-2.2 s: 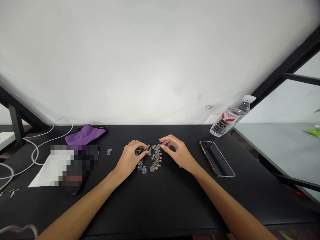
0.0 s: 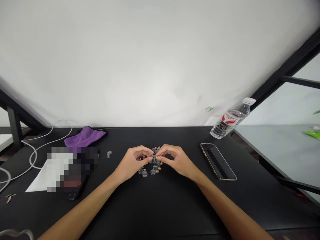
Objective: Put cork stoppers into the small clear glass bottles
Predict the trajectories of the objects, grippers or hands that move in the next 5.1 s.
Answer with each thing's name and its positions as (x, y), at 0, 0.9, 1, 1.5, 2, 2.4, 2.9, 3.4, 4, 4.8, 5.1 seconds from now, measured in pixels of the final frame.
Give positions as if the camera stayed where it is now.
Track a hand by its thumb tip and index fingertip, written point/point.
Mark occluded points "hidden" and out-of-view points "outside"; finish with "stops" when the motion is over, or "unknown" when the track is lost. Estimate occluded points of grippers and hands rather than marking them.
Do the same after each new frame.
tiny cork stopper: hidden hidden hidden hidden hidden hidden hidden (178, 166) (164, 155) (162, 152) (162, 152)
left hand: (154, 158)/(154, 154) (155, 157)/(157, 153) (154, 157)/(157, 154) (153, 157)/(157, 153) (154, 158)/(158, 154) (154, 159)/(159, 155) (153, 157)/(158, 152) (150, 155)/(153, 152) (152, 157)/(155, 153) (148, 160)/(151, 155) (142, 159)/(141, 158)
right hand: (157, 157)/(157, 158) (158, 156)/(159, 158) (158, 157)/(160, 159) (158, 156)/(158, 158) (157, 156)/(159, 160) (158, 156)/(158, 159) (160, 155)/(158, 154) (177, 168)/(181, 166) (165, 157)/(165, 156) (164, 154)/(163, 154) (164, 153)/(163, 153)

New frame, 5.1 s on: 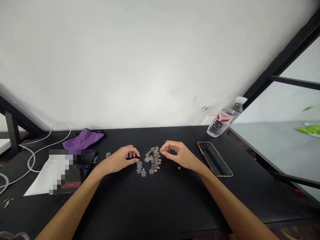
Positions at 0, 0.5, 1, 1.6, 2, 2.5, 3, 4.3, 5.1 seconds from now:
small clear glass bottle: (138, 161) (136, 161) (149, 164) (152, 159) (152, 160) (151, 158) (151, 158) (148, 164) (148, 164)
small clear glass bottle: (139, 165) (139, 165) (139, 165) (139, 165) (139, 165) (139, 165) (139, 165) (139, 165) (144, 159)
tiny cork stopper: (160, 151) (160, 152) (159, 153) (154, 157) (154, 158) (153, 155) (153, 154) hidden hidden
left hand: (141, 159)/(140, 159) (137, 162)/(136, 161) (150, 165)/(149, 164) (152, 157)/(155, 157) (153, 159)/(154, 158) (152, 158)/(154, 156) (151, 156)/(151, 154) (144, 164)/(144, 161) (146, 161)/(143, 158)
right hand: (162, 153)/(161, 153) (161, 153)/(161, 153) (161, 154)/(160, 155) (156, 159)/(154, 158) (155, 159)/(153, 159) (154, 157)/(153, 158) (154, 154)/(155, 157) (175, 164)/(177, 162) (175, 169)/(177, 169)

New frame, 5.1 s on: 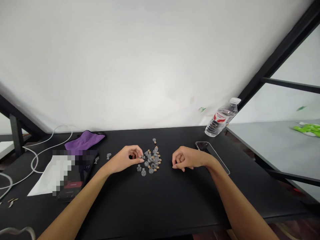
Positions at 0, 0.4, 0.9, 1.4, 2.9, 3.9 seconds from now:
small clear glass bottle: (143, 159) (150, 155) (150, 154) (151, 155) stops
tiny cork stopper: (174, 166) (160, 155) (152, 153) (154, 154) stops
left hand: (145, 160)/(142, 157) (152, 156)/(151, 154) (151, 155)/(152, 151) (151, 156)/(152, 151) (151, 157)/(149, 155) (152, 158)/(149, 159)
right hand: (174, 168)/(176, 168) (161, 157)/(162, 156) (153, 156)/(155, 154) (153, 156)/(156, 154) (154, 157)/(155, 157) (154, 155)/(155, 158)

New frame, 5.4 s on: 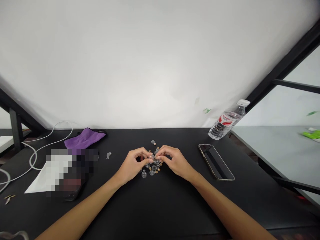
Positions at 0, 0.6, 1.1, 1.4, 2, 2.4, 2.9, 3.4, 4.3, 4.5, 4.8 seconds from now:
small clear glass bottle: (152, 158) (152, 156) (146, 159) hidden hidden hidden hidden hidden hidden hidden hidden
small clear glass bottle: hidden (140, 170) (140, 170) (140, 170) (141, 162) (150, 158) stops
tiny cork stopper: hidden hidden (184, 162) (184, 162) (180, 157) (153, 156) stops
left hand: (154, 159)/(151, 158) (153, 158)/(151, 156) (147, 160)/(146, 157) (146, 159)/(144, 159) (142, 165)/(143, 161) (153, 159)/(153, 155) (151, 157)/(152, 153) (151, 159)/(152, 155) (151, 158)/(151, 154) stops
right hand: (157, 156)/(157, 158) (159, 153)/(159, 154) (172, 141)/(172, 145) (179, 151)/(184, 155) (175, 153)/(178, 155) (153, 156)/(153, 155) (153, 158)/(156, 156) (152, 159)/(155, 159) (153, 157)/(154, 158) (153, 158)/(154, 158) (153, 159)/(153, 155)

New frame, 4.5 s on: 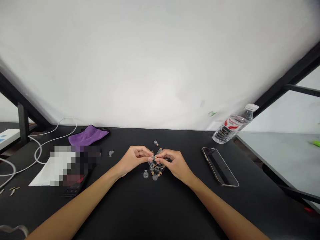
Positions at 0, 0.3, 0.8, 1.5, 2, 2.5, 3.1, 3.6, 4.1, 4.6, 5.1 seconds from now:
tiny cork stopper: (155, 157) (156, 157) (155, 156) (156, 155) (156, 156) (156, 156) (156, 156) (156, 156) (153, 151) (153, 151) hidden
left hand: (154, 159)/(153, 155) (153, 157)/(151, 154) (153, 158)/(152, 156) (154, 158)/(152, 156) (154, 160)/(151, 157) (154, 159)/(151, 156) (154, 160)/(151, 157) (154, 159)/(151, 156) (147, 148)/(146, 149) stops
right hand: (156, 158)/(156, 159) (155, 159)/(156, 156) (156, 158)/(156, 159) (156, 157)/(157, 157) (157, 156)/(157, 160) (157, 156)/(157, 158) (157, 156)/(157, 159) (157, 155)/(157, 158) (164, 148)/(160, 150) (176, 140)/(171, 144) (180, 136)/(176, 141)

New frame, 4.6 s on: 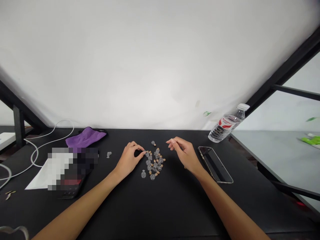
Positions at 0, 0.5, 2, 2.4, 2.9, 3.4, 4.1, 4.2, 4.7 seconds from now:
small clear glass bottle: (143, 174) (143, 174) (149, 159) (151, 158) (152, 157) (153, 160) (152, 158) stops
tiny cork stopper: hidden (185, 167) (160, 156) (156, 158) (156, 158) (155, 161) (155, 157) stops
left hand: (145, 151)/(145, 151) (146, 149)/(144, 151) (152, 160)/(155, 156) (154, 159)/(155, 156) (153, 158)/(153, 155) (155, 161)/(155, 159) (154, 161)/(153, 156) (154, 161)/(153, 158) (154, 159)/(154, 154)
right hand: (172, 140)/(167, 144) (176, 136)/(173, 141) (161, 157)/(161, 157) (155, 161)/(157, 157) (156, 159)/(157, 159) (155, 163)/(156, 161) (156, 158)/(157, 159) stops

